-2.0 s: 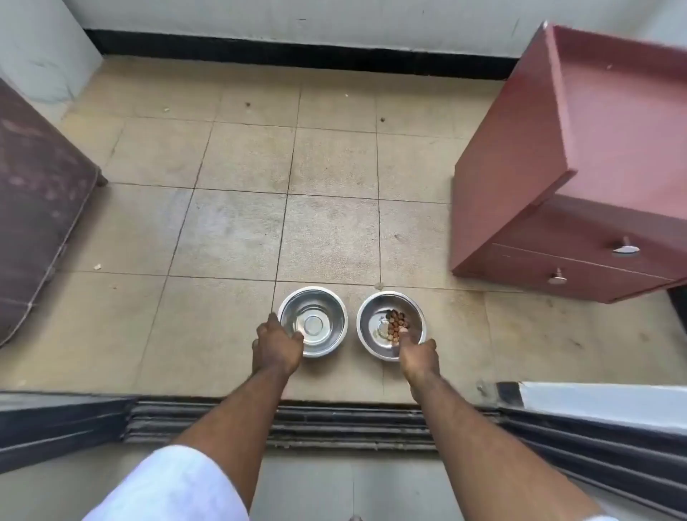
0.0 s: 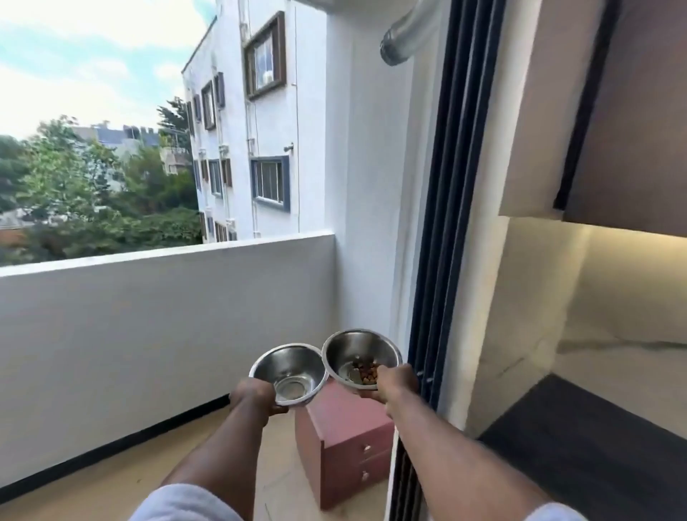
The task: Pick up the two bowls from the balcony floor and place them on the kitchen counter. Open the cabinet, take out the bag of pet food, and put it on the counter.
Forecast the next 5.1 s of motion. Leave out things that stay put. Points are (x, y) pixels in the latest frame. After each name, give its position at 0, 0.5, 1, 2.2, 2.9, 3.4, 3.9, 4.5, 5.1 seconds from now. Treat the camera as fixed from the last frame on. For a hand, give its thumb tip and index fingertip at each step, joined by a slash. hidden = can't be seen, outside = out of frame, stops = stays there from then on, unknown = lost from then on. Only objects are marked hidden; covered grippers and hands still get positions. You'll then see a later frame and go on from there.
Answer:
steel water bowl: hidden (454, 424) (633, 470) (644, 491) (655, 489) hidden hidden hidden hidden
steel bowl with kibble: (361, 359) (559, 435) outside outside outside hidden hidden hidden hidden
brown cabinet door labeled WS 19: (639, 118) (639, 118) (639, 118) (639, 118) (639, 118) outside outside outside outside
right hand: (381, 375)/(383, 375) (592, 464)/(594, 457) outside outside outside outside outside outside (573, 212)/(608, 221)

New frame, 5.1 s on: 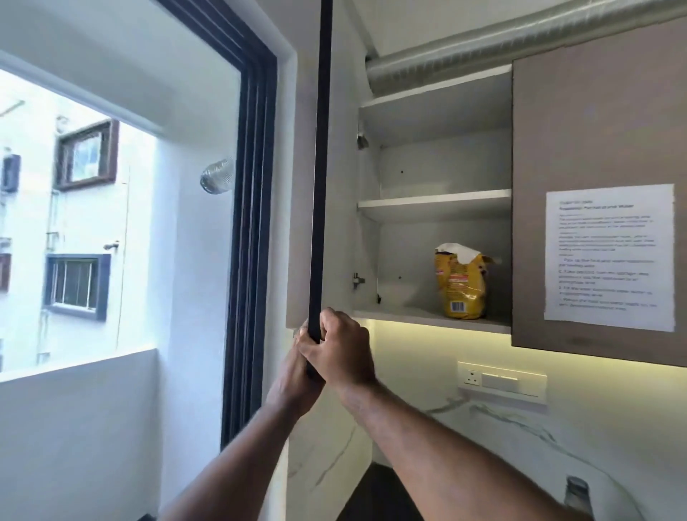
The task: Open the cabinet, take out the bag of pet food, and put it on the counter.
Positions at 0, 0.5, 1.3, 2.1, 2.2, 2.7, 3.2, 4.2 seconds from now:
brown cabinet door labeled WS 19: (331, 172) (336, 244) stops
yellow pet food bag: (462, 281) (462, 281) (457, 278) (451, 275) (452, 277) (448, 285) (493, 317) outside
left hand: (329, 347)/(333, 350) (334, 366)/(344, 387) (424, 297)/(420, 298) (415, 276)/(408, 276) (416, 277)/(408, 276) (437, 287)/(441, 277) (484, 320)/(483, 304) outside
right hand: (305, 333)/(323, 339) (347, 326)/(365, 347) (445, 308)/(477, 294) (441, 296)/(484, 277) (444, 297)/(482, 278) (455, 304)/(469, 283) (498, 341)/(512, 308) outside

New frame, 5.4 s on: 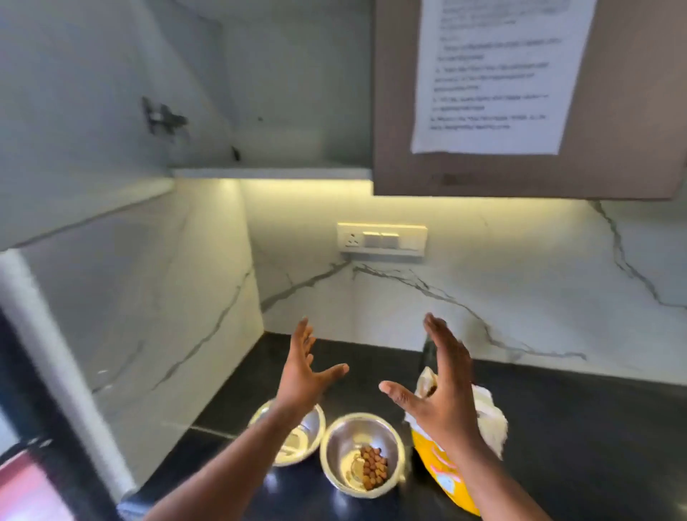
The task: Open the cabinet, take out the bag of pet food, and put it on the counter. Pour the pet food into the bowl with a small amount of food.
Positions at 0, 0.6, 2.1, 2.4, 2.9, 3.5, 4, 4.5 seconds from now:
brown cabinet door labeled WS 19: (75, 113) (75, 113) outside outside (235, 63) stops
yellow pet food bag: (456, 446) (456, 446) (456, 446) (456, 446) (456, 446) (456, 446) (438, 410) (453, 408)
left hand: (348, 372)/(308, 322) (61, 278)/outside (348, 220)/(329, 159) (362, 212)/(343, 156) (358, 240)/(340, 197) (387, 395)/(388, 357) (422, 438)/(439, 395) (430, 437)/(437, 412)
right hand: (384, 379)/(424, 322) outside (347, 172)/(358, 126) (357, 173)/(366, 128) (363, 209)/(379, 167) (434, 360)/(475, 350) (431, 461)/(487, 430) (445, 449)/(482, 416)

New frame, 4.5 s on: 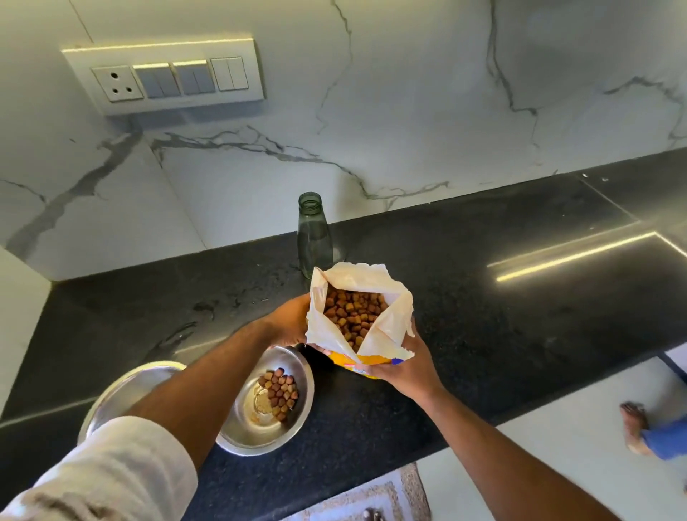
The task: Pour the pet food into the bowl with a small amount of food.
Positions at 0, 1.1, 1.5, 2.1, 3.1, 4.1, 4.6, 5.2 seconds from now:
yellow pet food bag: (360, 320) (381, 438) (354, 446) (334, 411) (332, 411) (328, 402) (335, 392) (337, 386)
left hand: (333, 338)/(334, 304) (372, 417)/(360, 365) (378, 430)/(364, 381) (360, 408)/(354, 381) (362, 407)/(357, 380) (366, 403)/(355, 366) (367, 398)/(359, 368) (367, 396)/(358, 366)
right hand: (357, 361)/(386, 302) (404, 429)/(367, 314) (376, 426)/(332, 331) (346, 403)/(305, 329) (338, 401)/(297, 330) (330, 386)/(288, 321) (336, 383)/(296, 321) (335, 385)/(296, 321)

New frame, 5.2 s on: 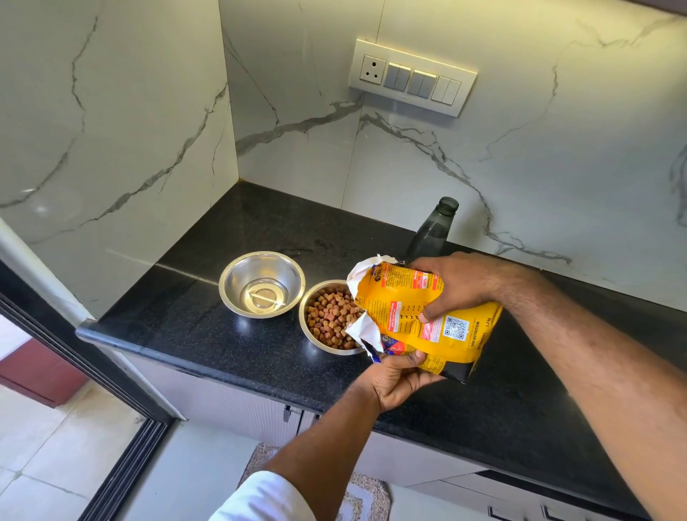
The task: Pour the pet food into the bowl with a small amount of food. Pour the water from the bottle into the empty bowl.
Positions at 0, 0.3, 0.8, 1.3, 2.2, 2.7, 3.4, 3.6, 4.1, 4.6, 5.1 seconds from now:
yellow pet food bag: (423, 318) (421, 318) (423, 320) (432, 330) (459, 326) (457, 327) (442, 332) stops
left hand: (428, 353)/(428, 334) (433, 352)/(431, 332) (421, 356)/(426, 337) (438, 364)/(429, 336) (452, 323)/(455, 302) (449, 335)/(449, 305) (429, 313)/(438, 268) (423, 293)/(417, 247) (385, 251)/(367, 216) (401, 240)/(384, 213) (399, 234)/(382, 209)
right hand: (419, 320)/(407, 269) (417, 319)/(405, 266) (419, 321)/(411, 271) (457, 353)/(452, 308) (477, 356)/(491, 332) (472, 361)/(488, 336) (541, 344)/(575, 310) (518, 289)/(554, 265) (446, 233)/(479, 217) (418, 241)/(434, 226) (416, 236)/(430, 223)

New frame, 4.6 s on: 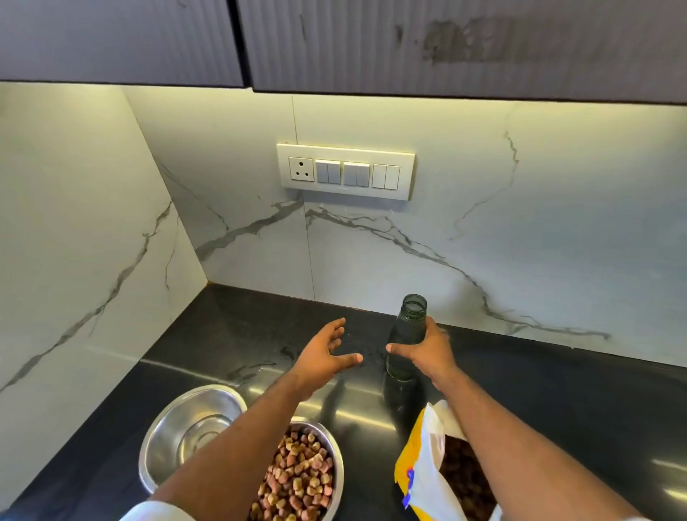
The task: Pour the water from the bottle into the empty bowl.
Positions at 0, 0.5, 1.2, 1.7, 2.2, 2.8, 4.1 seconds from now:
dark green bottle: (406, 338) (400, 337) (295, 346) (261, 379) (276, 373) (292, 363) (296, 353)
left hand: (360, 360)/(343, 320) (355, 352)/(338, 317) (207, 379)/(196, 359) (141, 450)/(142, 456) (163, 434)/(165, 428) (173, 426)/(169, 402) (170, 425)/(168, 395)
right hand: (387, 352)/(409, 325) (381, 348)/(400, 325) (274, 374)/(291, 329) (255, 409)/(258, 368) (276, 400)/(271, 358) (294, 385)/(278, 351) (299, 378)/(282, 344)

